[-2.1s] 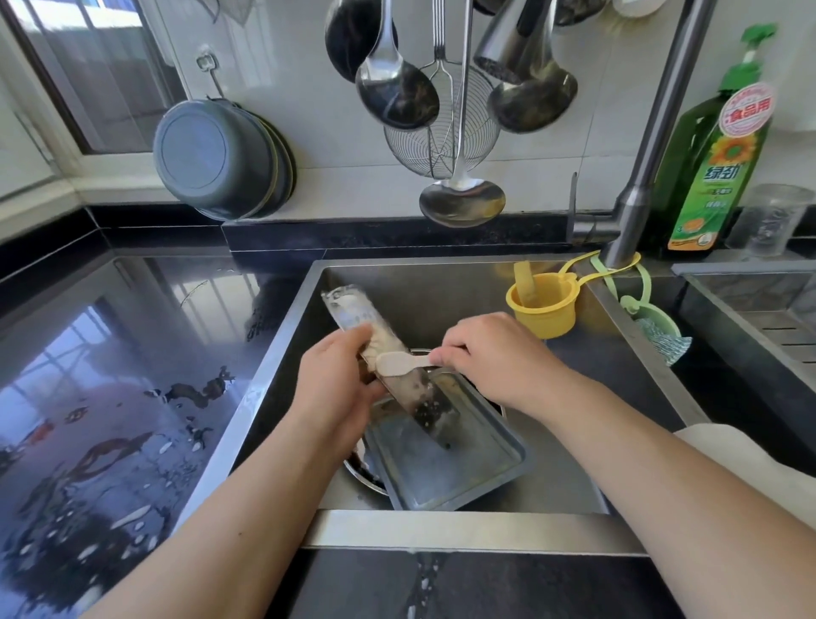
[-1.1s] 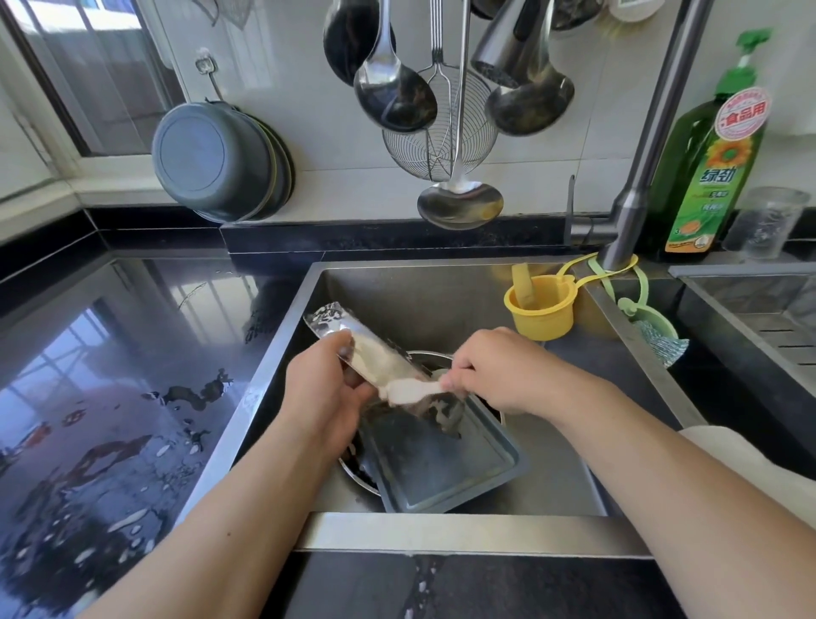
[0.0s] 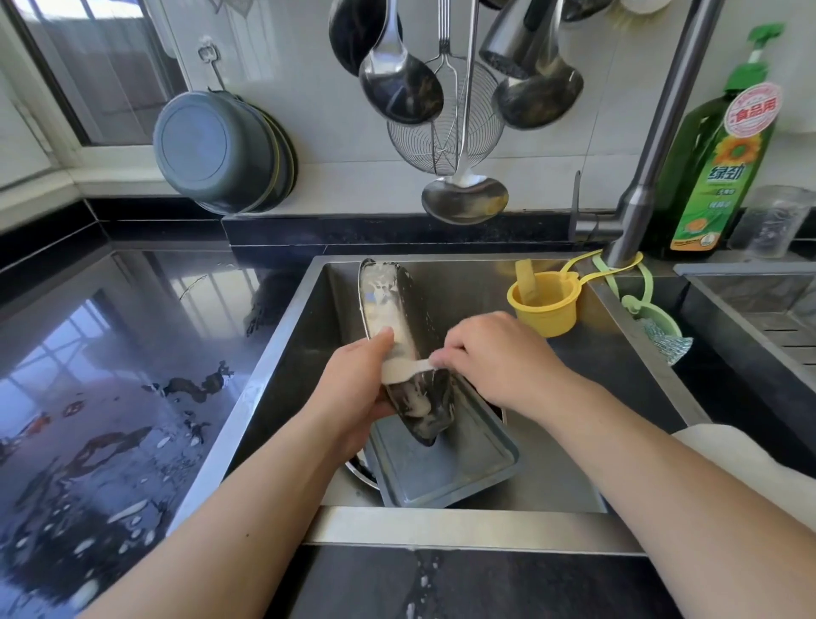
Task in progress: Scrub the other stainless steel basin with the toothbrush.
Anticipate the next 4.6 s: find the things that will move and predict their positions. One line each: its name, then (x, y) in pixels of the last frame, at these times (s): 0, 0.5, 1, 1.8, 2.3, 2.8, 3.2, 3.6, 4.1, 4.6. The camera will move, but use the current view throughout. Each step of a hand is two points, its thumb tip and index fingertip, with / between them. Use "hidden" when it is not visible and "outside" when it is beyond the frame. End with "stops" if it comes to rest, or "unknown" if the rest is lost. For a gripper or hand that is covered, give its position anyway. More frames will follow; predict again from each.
stainless steel basin: (405, 351) (402, 350) (410, 367) (388, 371) (405, 383) (431, 389) (430, 389) (425, 386) (428, 370) (434, 367)
white toothbrush: (426, 365) (427, 352) (428, 345) (484, 396) (397, 372) (444, 310) (441, 318) (434, 322) (485, 297) (434, 322)
left hand: (393, 331)/(413, 346) (388, 335)/(403, 340) (374, 330)/(401, 342) (334, 355)/(347, 349) (331, 321)/(356, 342) (343, 306)/(362, 355) (345, 300)/(365, 348) (348, 298)/(357, 353) (334, 293)/(342, 346) (331, 298)/(354, 339)
right hand: (423, 356)/(452, 374) (425, 342)/(453, 365) (429, 336)/(471, 361) (484, 386)/(515, 397) (402, 370)/(431, 401) (447, 312)/(472, 346) (442, 322)/(466, 358) (439, 325)/(459, 365) (486, 297)/(499, 337) (436, 325)/(455, 365)

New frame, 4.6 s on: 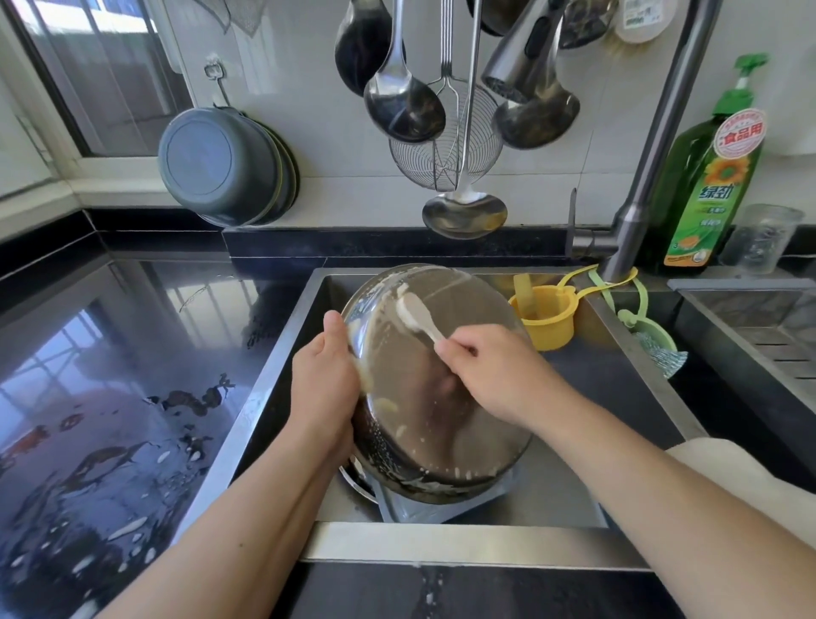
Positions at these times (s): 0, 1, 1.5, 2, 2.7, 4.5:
stainless steel basin: (436, 380) (430, 379) (418, 372) (405, 368) (378, 332) (361, 320)
white toothbrush: (436, 336) (421, 344) (400, 388) (426, 362) (420, 376) (472, 346)
left hand: (335, 312)/(357, 353) (330, 310)/(354, 342) (318, 317)/(338, 348) (303, 320)/(324, 350) (273, 316)/(302, 352) (251, 314)/(299, 350)
right hand: (438, 339)/(456, 378) (426, 344)/(445, 379) (402, 387)/(433, 421) (426, 361)/(466, 392) (424, 379)/(466, 405) (477, 349)/(491, 381)

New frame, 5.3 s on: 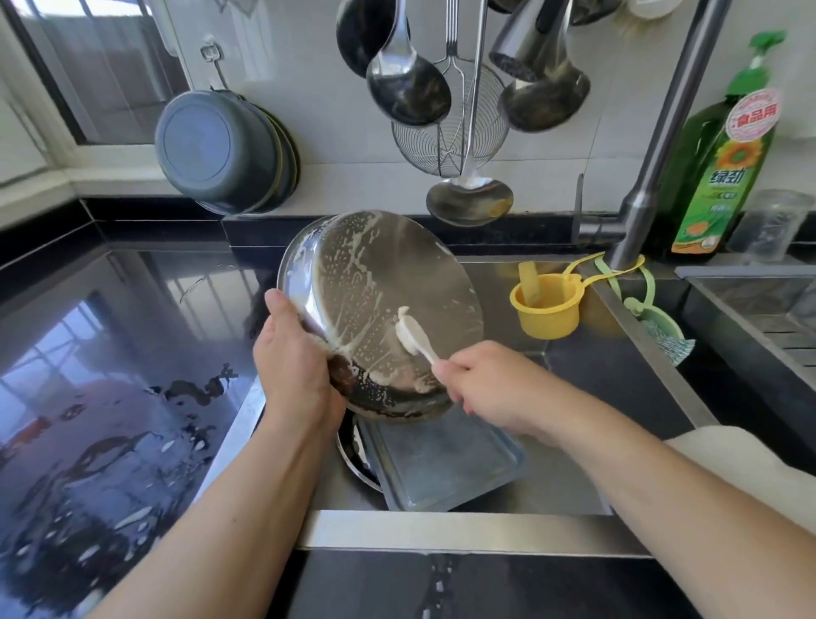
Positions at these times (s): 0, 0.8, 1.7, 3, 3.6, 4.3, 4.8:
stainless steel basin: (385, 313) (397, 325) (408, 333) (438, 366) (438, 364) (430, 355) (426, 357)
white toothbrush: (431, 356) (477, 328) (453, 328) (463, 313) (506, 320) (481, 320) (512, 340)
left hand: (275, 292)/(319, 326) (298, 287)/(339, 310) (312, 284)/(360, 297) (353, 285)/(406, 317) (359, 283)/(407, 319) (341, 282)/(396, 306) (339, 286)/(396, 304)
right hand: (444, 359)/(464, 398) (482, 326)/(483, 358) (462, 328)/(472, 368) (472, 314)/(478, 356) (511, 318)/(508, 349) (491, 335)/(491, 364) (515, 353)/(517, 376)

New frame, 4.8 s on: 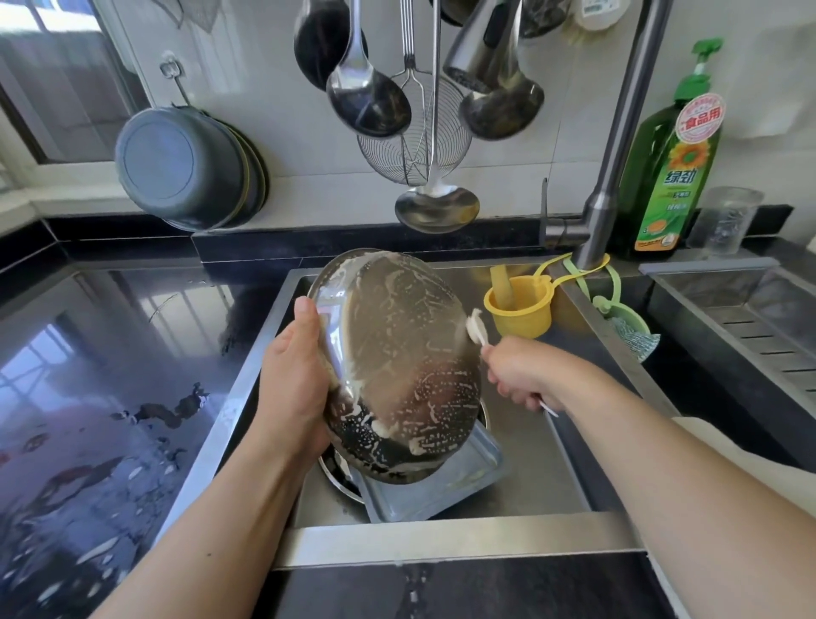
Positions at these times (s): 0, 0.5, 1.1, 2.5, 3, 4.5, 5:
stainless steel basin: (396, 364) (384, 356) (367, 348) (422, 369) (413, 373) (368, 341) (338, 334)
white toothbrush: (485, 342) (475, 345) (459, 355) (463, 283) (467, 298) (462, 323) (443, 347)
left hand: (307, 298)/(364, 313) (290, 294)/(340, 303) (257, 307)/(315, 305) (349, 297)/(390, 334) (372, 301)/(376, 357) (257, 313)/(296, 319) (226, 330)/(266, 328)
right hand: (488, 354)/(491, 377) (480, 348)/(484, 380) (487, 367)/(486, 388) (472, 285)/(483, 326) (469, 302)/(482, 344) (471, 322)/(483, 362) (451, 351)/(470, 386)

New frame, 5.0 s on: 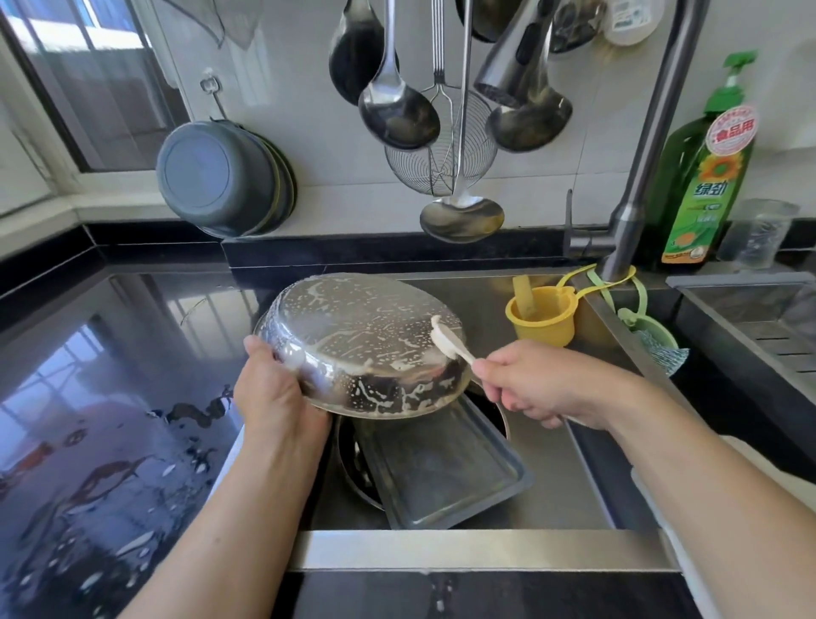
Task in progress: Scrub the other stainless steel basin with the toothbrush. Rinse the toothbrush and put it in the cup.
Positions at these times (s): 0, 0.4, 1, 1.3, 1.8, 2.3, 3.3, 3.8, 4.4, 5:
stainless steel basin: (365, 342) (367, 348) (370, 354) (399, 380) (418, 428) (429, 451) stops
white toothbrush: (468, 357) (473, 375) (506, 394) (550, 356) (516, 339) (517, 325) (410, 387) (412, 390) (402, 400) (420, 389)
pull-out faucet spray head: (513, 55) (513, 55) (513, 55) (513, 55) (513, 55) (513, 55) (513, 55) (513, 55) (513, 55) (501, 174)
left hand: (257, 335)/(294, 334) (263, 331)/(301, 332) (272, 329)/(310, 331) (307, 331)/(340, 338) (341, 382)/(355, 400) (407, 386)/(396, 375) (414, 353)/(428, 340) (417, 359)/(434, 333) (417, 312)/(428, 329) (432, 320)/(439, 326)
right hand: (475, 362)/(494, 398) (474, 375)/(499, 408) (505, 399)/(529, 420) (550, 364)/(570, 382) (516, 344)/(534, 365) (527, 335)/(526, 356) (560, 265)/(562, 257) (521, 304)/(515, 285) (524, 245)/(512, 238) (485, 141)/(484, 148)

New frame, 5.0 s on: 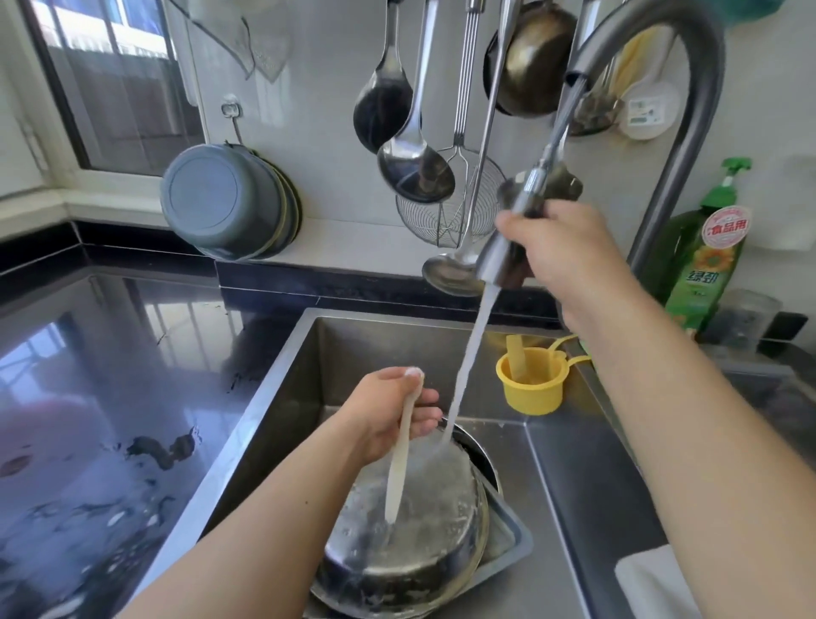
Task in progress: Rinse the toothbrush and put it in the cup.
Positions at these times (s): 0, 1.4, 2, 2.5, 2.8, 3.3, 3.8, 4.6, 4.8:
white toothbrush: (402, 445) (406, 451) (378, 480) (421, 435) (330, 446) (427, 430) (449, 397) (535, 277) (535, 303)
pull-out faucet spray head: (509, 243) (481, 298) (478, 300) (484, 299) (474, 301) (484, 303) (524, 309) (572, 304) (573, 305)
left hand: (422, 374)/(428, 380) (444, 373)/(447, 393) (444, 350)/(439, 391) (446, 384)/(463, 378) (431, 417)/(438, 419) (449, 388)/(462, 381) (448, 364)/(442, 414) (546, 294)/(544, 286) (541, 300)/(548, 299)
right hand: (498, 212)/(496, 217) (468, 276)/(486, 263) (470, 275)/(486, 261) (474, 278)/(489, 265) (462, 276)/(474, 262) (473, 281)/(487, 266) (513, 290)/(526, 274) (563, 289)/(564, 261) (565, 288)/(564, 258)

